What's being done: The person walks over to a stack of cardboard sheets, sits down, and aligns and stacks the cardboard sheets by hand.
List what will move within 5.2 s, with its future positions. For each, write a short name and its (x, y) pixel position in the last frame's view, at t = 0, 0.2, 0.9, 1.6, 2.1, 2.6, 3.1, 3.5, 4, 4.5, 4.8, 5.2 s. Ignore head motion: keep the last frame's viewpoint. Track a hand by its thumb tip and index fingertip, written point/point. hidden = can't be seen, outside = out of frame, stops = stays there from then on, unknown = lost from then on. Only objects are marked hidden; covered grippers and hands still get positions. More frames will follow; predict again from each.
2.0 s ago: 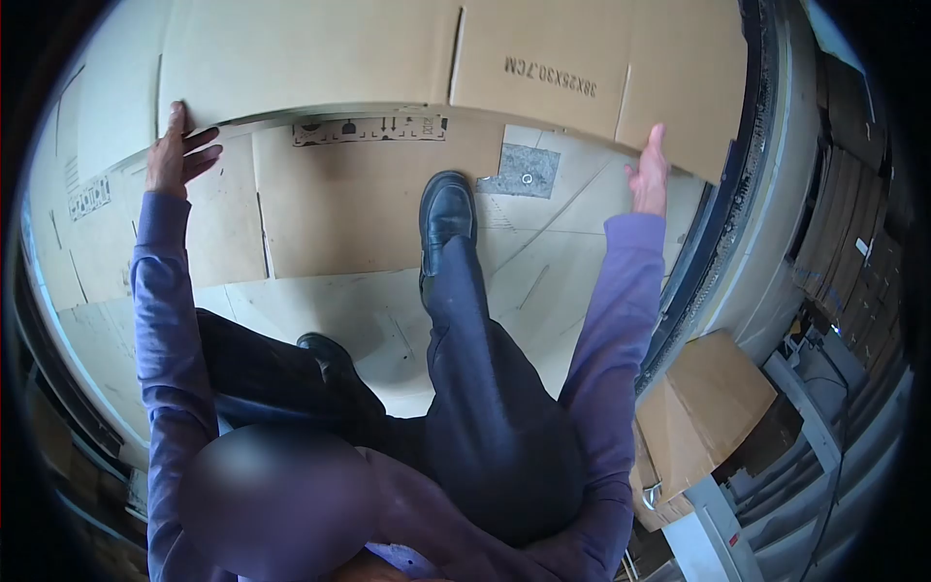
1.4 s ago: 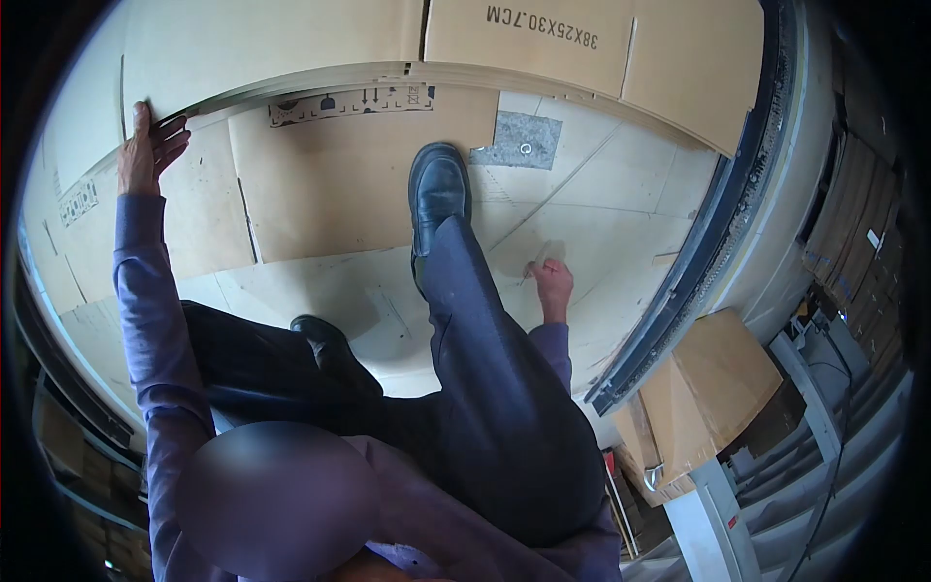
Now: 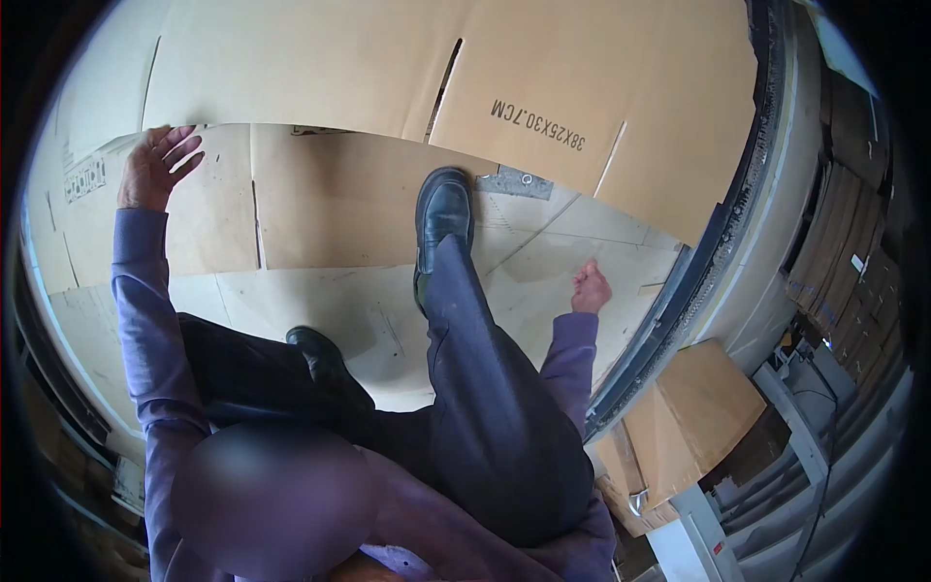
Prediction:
flat cardboard box sheet: (393, 51) (408, 16) outside hidden hidden hidden hidden hidden hidden hidden hidden hidden
flat cardboard box sheet: hidden hidden hidden outside outside outside (247, 59) (323, 62) (351, 61) (336, 53) (339, 49) hidden
left hand: (165, 125)/(178, 127) (160, 111)/(171, 126) (160, 91)/(175, 114) (136, 111)/(153, 121) (138, 99)/(153, 119) (143, 111)/(157, 130) (134, 121)/(147, 125) (110, 127)/(139, 123) (123, 115)/(150, 121) (107, 111)/(106, 110) (102, 105)/(116, 92) (103, 92)/(127, 91)
right hand: (593, 261)/(587, 268) (623, 255)/(615, 258) (665, 134)/(654, 149) (663, 135)/(657, 142) (662, 134)/(658, 146) (661, 139)/(654, 146) (669, 142)/(661, 151) (682, 152)/(660, 156) (664, 142)/(654, 153) (665, 138)/(697, 136) (684, 134)/(700, 131) (696, 126)/(710, 135)

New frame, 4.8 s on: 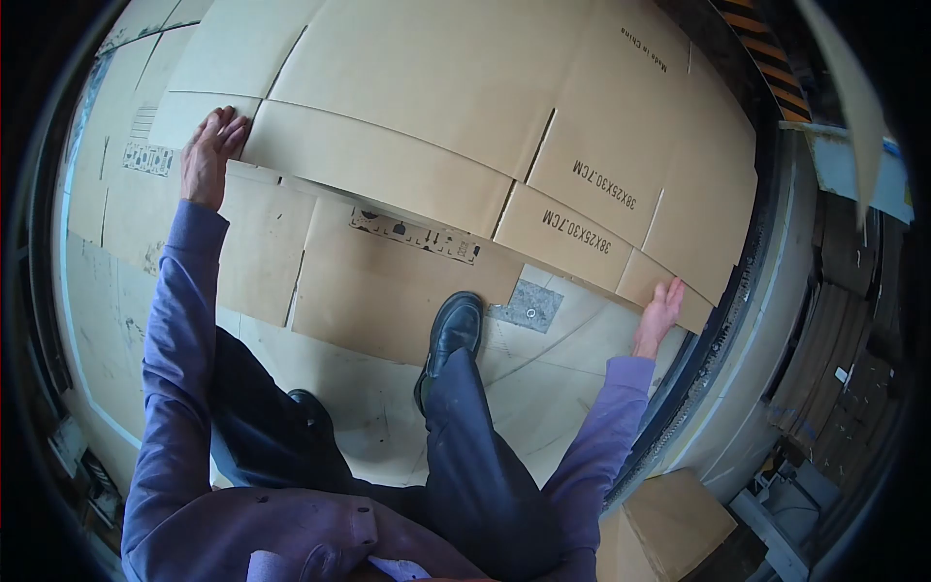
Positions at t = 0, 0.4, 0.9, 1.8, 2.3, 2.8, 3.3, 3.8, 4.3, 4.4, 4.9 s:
flat cardboard box sheet: hidden (481, 98) (503, 85) (505, 79) hidden hidden hidden hidden hidden hidden hidden
flat cardboard box sheet: hidden hidden hidden hidden (506, 89) (516, 46) (538, 28) (509, 19) hidden hidden hidden
flat cardboard box sheet: hidden hidden hidden hidden hidden hidden hidden hidden (513, 21) (516, 19) (491, 27)
left hand: (214, 116)/(225, 110) (218, 104)/(234, 115) (243, 92)/(241, 106) (256, 94)/(247, 110) (209, 100)/(228, 110) (243, 94)/(234, 115) (238, 113)/(233, 117) (245, 107)/(234, 113) (211, 78)/(222, 103) (219, 70)/(220, 100) (242, 49)/(230, 83)
right hand: (667, 285)/(683, 281) (678, 278)/(691, 284) (667, 261)/(688, 289) (669, 265)/(686, 282) (692, 281)/(690, 306) (674, 273)/(688, 282) (682, 272)/(691, 282) (683, 273)/(688, 280) (684, 277)/(686, 288) (685, 277)/(684, 291) (687, 247)/(678, 258)

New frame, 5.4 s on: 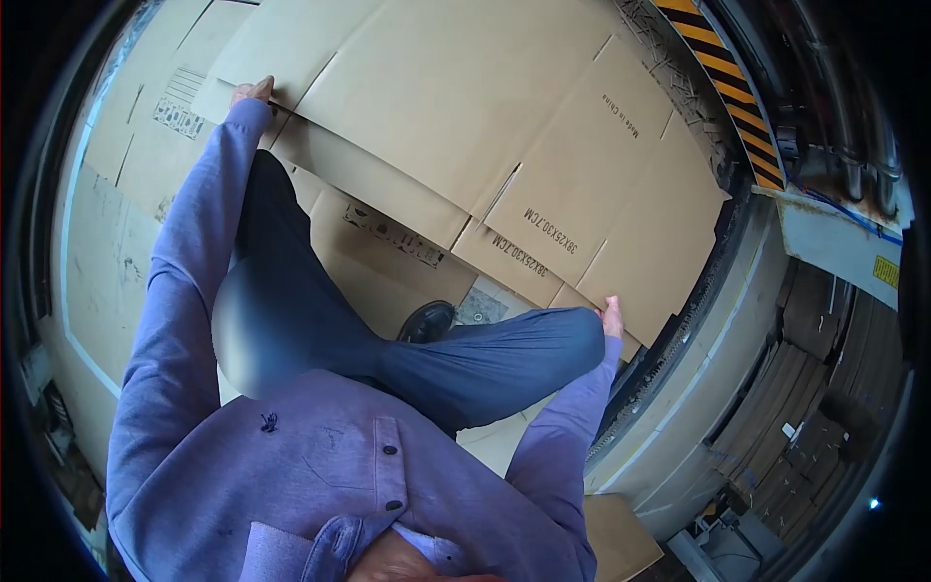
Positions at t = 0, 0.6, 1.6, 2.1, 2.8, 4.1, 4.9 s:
flat cardboard box sheet: hidden (498, 86) (475, 92) (481, 82) hidden hidden hidden
left hand: (275, 97)/(263, 94) (246, 78)/(258, 88) (277, 72)/(251, 91) (275, 73)/(245, 89) (258, 70)/(246, 100) (260, 89)/(252, 64) (274, 62)/(251, 86)
right hand: (608, 295)/(602, 303) (628, 314)/(610, 312) (550, 245)/(551, 253) (444, 309)/(456, 318) (612, 306)/(605, 303) (613, 296)/(610, 302) (620, 293)/(613, 303)

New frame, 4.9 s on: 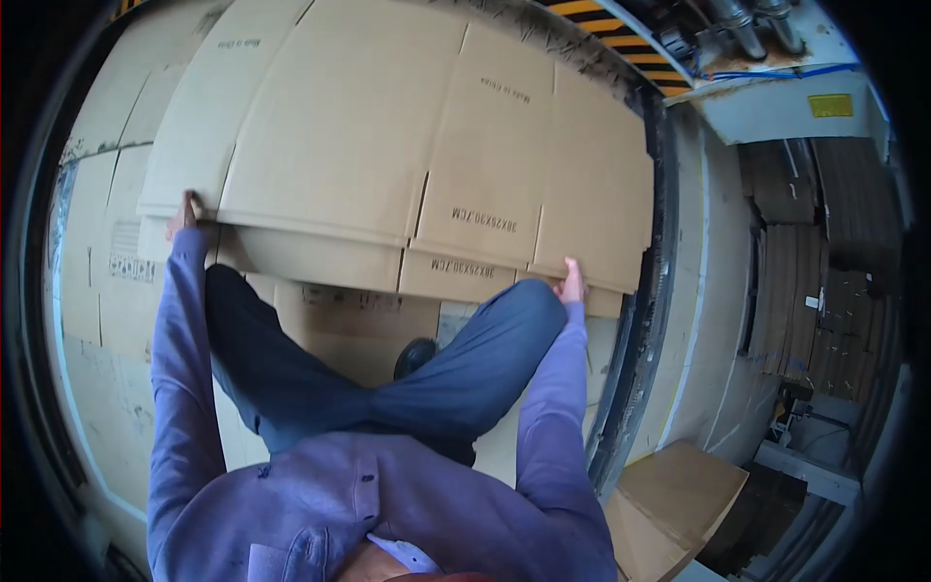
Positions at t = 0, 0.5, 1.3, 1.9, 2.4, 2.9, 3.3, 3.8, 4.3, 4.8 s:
flat cardboard box sheet: (386, 116) (376, 139) (371, 164) hidden hidden hidden hidden hidden hidden hidden
flat cardboard box sheet: hidden hidden hidden hidden hidden hidden (395, 73) (376, 133) (365, 136) (368, 139)
left hand: (189, 192)/(180, 218) (185, 202)/(184, 213) (177, 213)/(186, 215) (180, 194)/(175, 224) (184, 194)/(179, 219) (191, 202)/(187, 215) (164, 198)/(178, 211) (188, 192)/(178, 217) (183, 215)/(183, 221) (182, 192)/(182, 207)
right hand: (569, 259)/(571, 270) (569, 261)/(570, 271) (571, 262)/(567, 265) (581, 258)/(575, 267) (581, 256)/(575, 266) (586, 264)/(577, 274) (616, 272)/(588, 276) (588, 250)/(577, 264) (584, 254)/(580, 272) (432, 264)/(443, 270)

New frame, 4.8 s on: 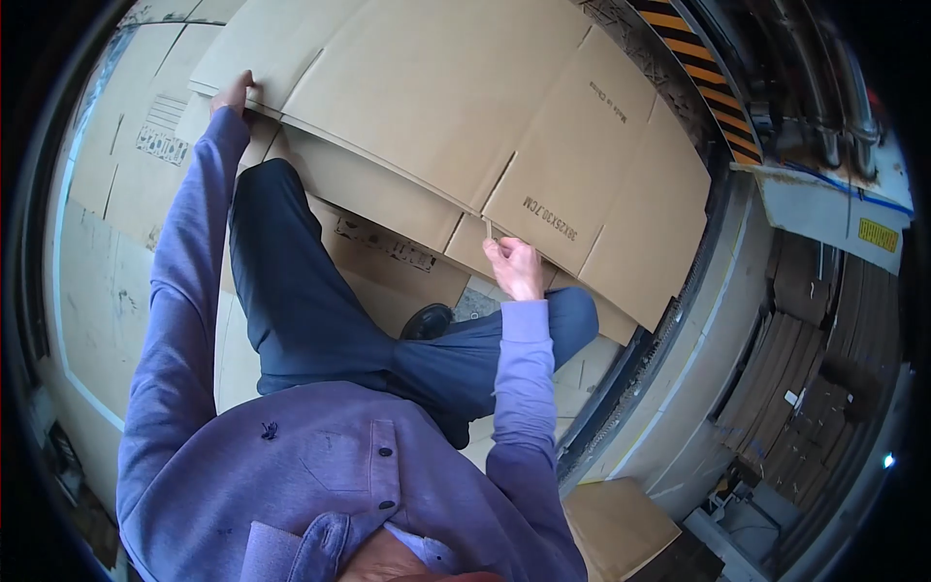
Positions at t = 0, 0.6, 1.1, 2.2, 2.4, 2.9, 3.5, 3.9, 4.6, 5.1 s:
flat cardboard box sheet: (465, 95) (418, 163) (426, 159) (438, 161) hidden hidden hidden hidden hidden hidden
left hand: (251, 79)/(243, 94) (222, 88)/(236, 98) (252, 87)/(237, 111) (248, 48)/(263, 64) (258, 46)/(261, 72) (283, 75)/(267, 70) (278, 56)/(252, 62) (276, 56)/(255, 65) (268, 55)/(256, 68) (276, 54)/(254, 63)
right hand: (496, 240)/(502, 249) (632, 362)/(627, 347) (607, 297)/(609, 308) (652, 273)/(645, 287) (648, 269)/(644, 294) (627, 256)/(645, 285) (632, 256)/(649, 282) (637, 262)/(648, 281) stops

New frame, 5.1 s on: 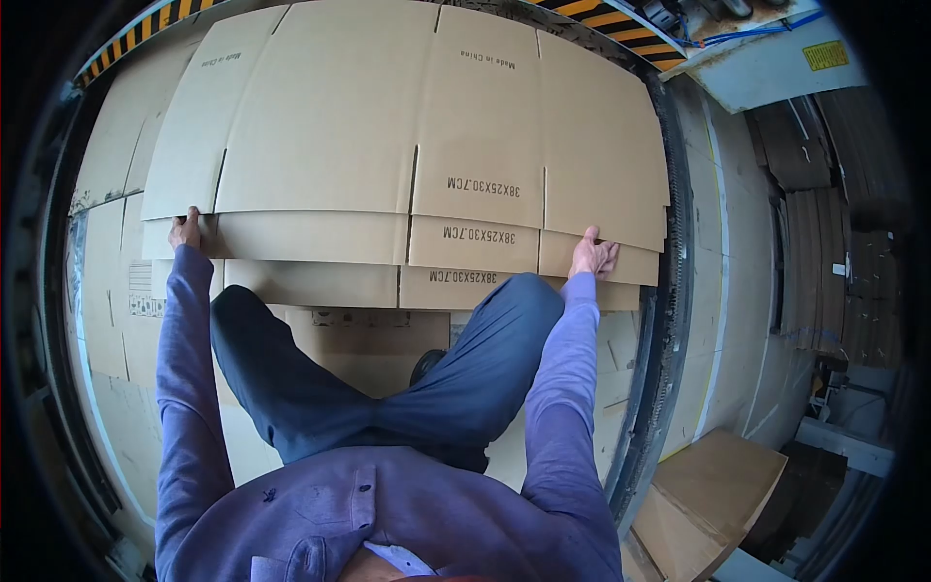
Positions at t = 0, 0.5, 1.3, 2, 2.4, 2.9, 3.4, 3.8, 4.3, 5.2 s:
flat cardboard box sheet: hidden hidden (377, 113) (339, 118) (329, 121) (326, 165) hidden hidden hidden hidden
flat cardboard box sheet: hidden hidden hidden hidden hidden hidden (333, 126) (369, 113) (360, 116) hidden
left hand: (193, 205)/(184, 218) (187, 208)/(188, 218) (187, 208)/(189, 220) (185, 203)/(174, 219) (185, 207)/(177, 221) (169, 208)/(183, 219) (180, 202)/(168, 224) (188, 219)/(186, 220) unknown
right hand: (595, 229)/(617, 240) (604, 232)/(618, 243) (605, 231)/(616, 251) (594, 227)/(620, 245) (593, 226)/(619, 245) (611, 232)/(621, 242) (598, 226)/(618, 253) (594, 226)/(611, 248) (596, 226)/(619, 247) (585, 240)/(599, 249)

